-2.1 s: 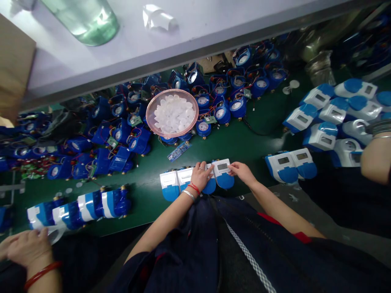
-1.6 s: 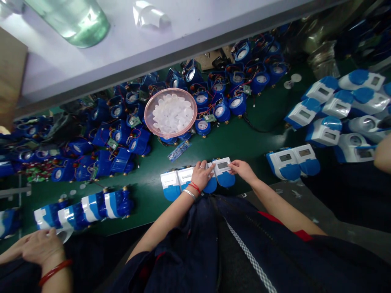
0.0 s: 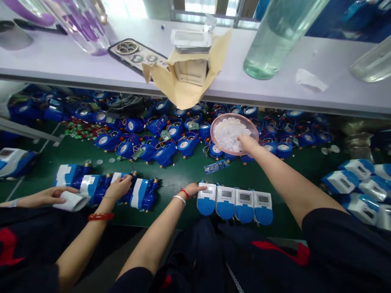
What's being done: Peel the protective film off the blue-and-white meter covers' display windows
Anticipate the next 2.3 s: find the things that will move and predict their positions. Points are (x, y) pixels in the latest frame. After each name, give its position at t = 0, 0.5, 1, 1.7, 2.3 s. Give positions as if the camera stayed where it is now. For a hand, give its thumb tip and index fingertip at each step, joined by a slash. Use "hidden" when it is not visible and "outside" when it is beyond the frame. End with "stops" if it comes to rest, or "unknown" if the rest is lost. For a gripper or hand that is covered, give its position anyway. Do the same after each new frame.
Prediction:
blue-and-white water meter: (206, 199) (194, 210) (194, 208) (196, 208) (197, 204)
small white plastic cap: hidden (245, 143) (198, 189) (193, 199) (195, 193)
left hand: (208, 189)/(205, 190) (191, 225)/(190, 202) (193, 224)/(187, 206) (195, 224)/(189, 205) (196, 219)/(190, 200)
right hand: (242, 144)/(239, 141) (248, 140)/(252, 135) (198, 192)/(196, 185) (196, 203)/(194, 199) (196, 196)/(200, 192)

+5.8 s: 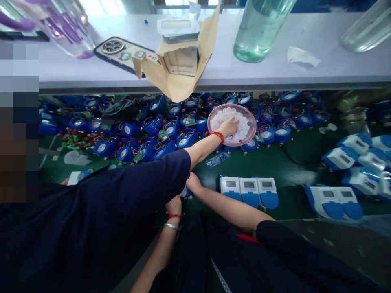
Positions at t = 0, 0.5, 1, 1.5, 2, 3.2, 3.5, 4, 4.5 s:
blue-and-white water meter: (185, 191) (182, 183) stops
blue-and-white water meter: (230, 189) (230, 189) (230, 194) (223, 207) (224, 207) (216, 188) stops
small white plastic cap: hidden hidden (241, 143) (226, 198) hidden hidden hidden hidden hidden
small white plastic cap: hidden hidden hidden hidden hidden hidden (232, 165) (242, 214) (230, 199)
right hand: (182, 177)/(184, 176) (239, 136)/(236, 133) (241, 147)/(239, 140) (231, 200)/(226, 198) (225, 201)/(230, 198) (226, 133)/(230, 132) (232, 169)/(229, 163) (246, 219)/(238, 211) (231, 203)/(231, 200)

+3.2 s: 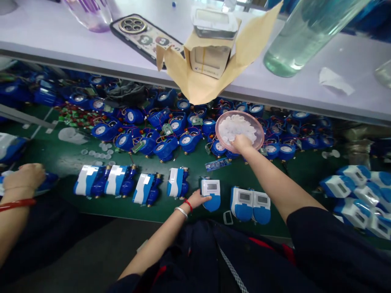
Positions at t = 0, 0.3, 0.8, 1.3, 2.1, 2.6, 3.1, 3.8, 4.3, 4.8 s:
blue-and-white water meter: (211, 194) (211, 193) (208, 196) (209, 196) (210, 200) (199, 180) stops
blue-and-white water meter: (243, 203) (243, 203) (243, 203) (243, 203) (243, 203) (243, 203) (243, 203) (247, 208) (240, 223) (243, 223)
small white plastic cap: hidden (235, 178) (235, 229) (225, 210) hidden hidden hidden hidden hidden hidden
small white plastic cap: hidden hidden hidden hidden hidden hidden hidden (278, 195) (246, 219) hidden
left hand: (212, 198)/(208, 191) (211, 196)/(207, 198) (200, 195)/(209, 202) (202, 197)/(211, 202) (205, 203)/(209, 208) (198, 200)/(194, 195) (207, 203)/(204, 203) (251, 208)/(244, 200) (240, 241)/(238, 222) (239, 239)/(238, 221)
right hand: (233, 141)/(237, 140) (235, 182)/(232, 175) (239, 236)/(232, 226) (225, 214)/(225, 210) (219, 207)/(221, 213) (199, 181)/(208, 177) (240, 142)/(240, 142) (278, 200)/(275, 192) (252, 221)/(248, 217) (248, 218)/(246, 212)

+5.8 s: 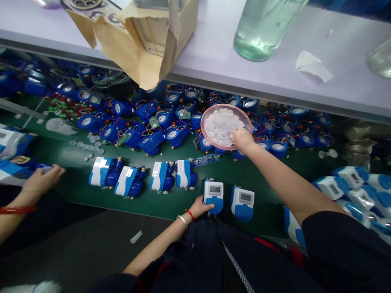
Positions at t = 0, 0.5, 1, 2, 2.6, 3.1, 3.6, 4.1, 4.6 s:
blue-and-white water meter: (213, 196) (210, 198) (209, 198) (203, 204) (201, 199) stops
blue-and-white water meter: (243, 203) (243, 203) (243, 203) (243, 203) (243, 203) (243, 203) (251, 209) (250, 227) (251, 227)
small white plastic cap: hidden (236, 214) (225, 211) hidden hidden hidden hidden hidden hidden
small white plastic cap: hidden hidden hidden hidden hidden hidden (288, 284) (278, 236) hidden
left hand: (213, 207)/(209, 196) (206, 200)/(215, 207) (204, 201)/(214, 205) (200, 216)/(200, 215) (196, 216)/(192, 202) (223, 203)/(223, 194) (257, 210)/(248, 201) (246, 242)/(247, 225) (245, 239)/(246, 221)

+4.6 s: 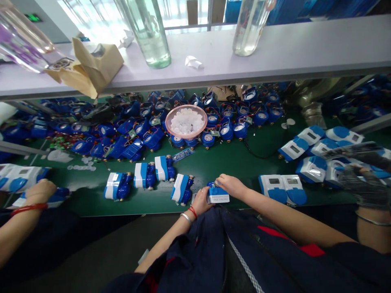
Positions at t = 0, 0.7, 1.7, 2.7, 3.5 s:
blue-and-white water meter: (218, 193) (218, 192) (208, 176) stops
left hand: (214, 204)/(212, 189) (213, 203)/(212, 188) (206, 174)/(203, 173) (197, 174)/(205, 177) (200, 173)/(208, 177)
right hand: (218, 184)/(219, 184) (212, 174)/(210, 181) (193, 118)/(193, 121) (223, 183)/(219, 178) (217, 178)/(223, 179)

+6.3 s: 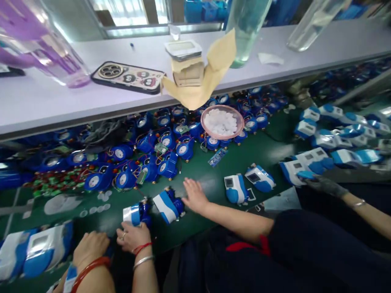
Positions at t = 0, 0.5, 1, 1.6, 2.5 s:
blue-and-white water meter: (236, 189) (202, 188) (184, 187) stops
blue-and-white water meter: (260, 178) (260, 178) (261, 175) (216, 197) (229, 190)
left hand: (142, 220)/(129, 216) (175, 216)/(167, 207) (192, 214)/(190, 204) (214, 201)/(210, 194) (290, 177)/(280, 177)
right hand: (184, 199)/(185, 182) (198, 196)/(204, 178) (262, 176)/(270, 167) (216, 194)/(217, 189) (320, 141)/(318, 147)

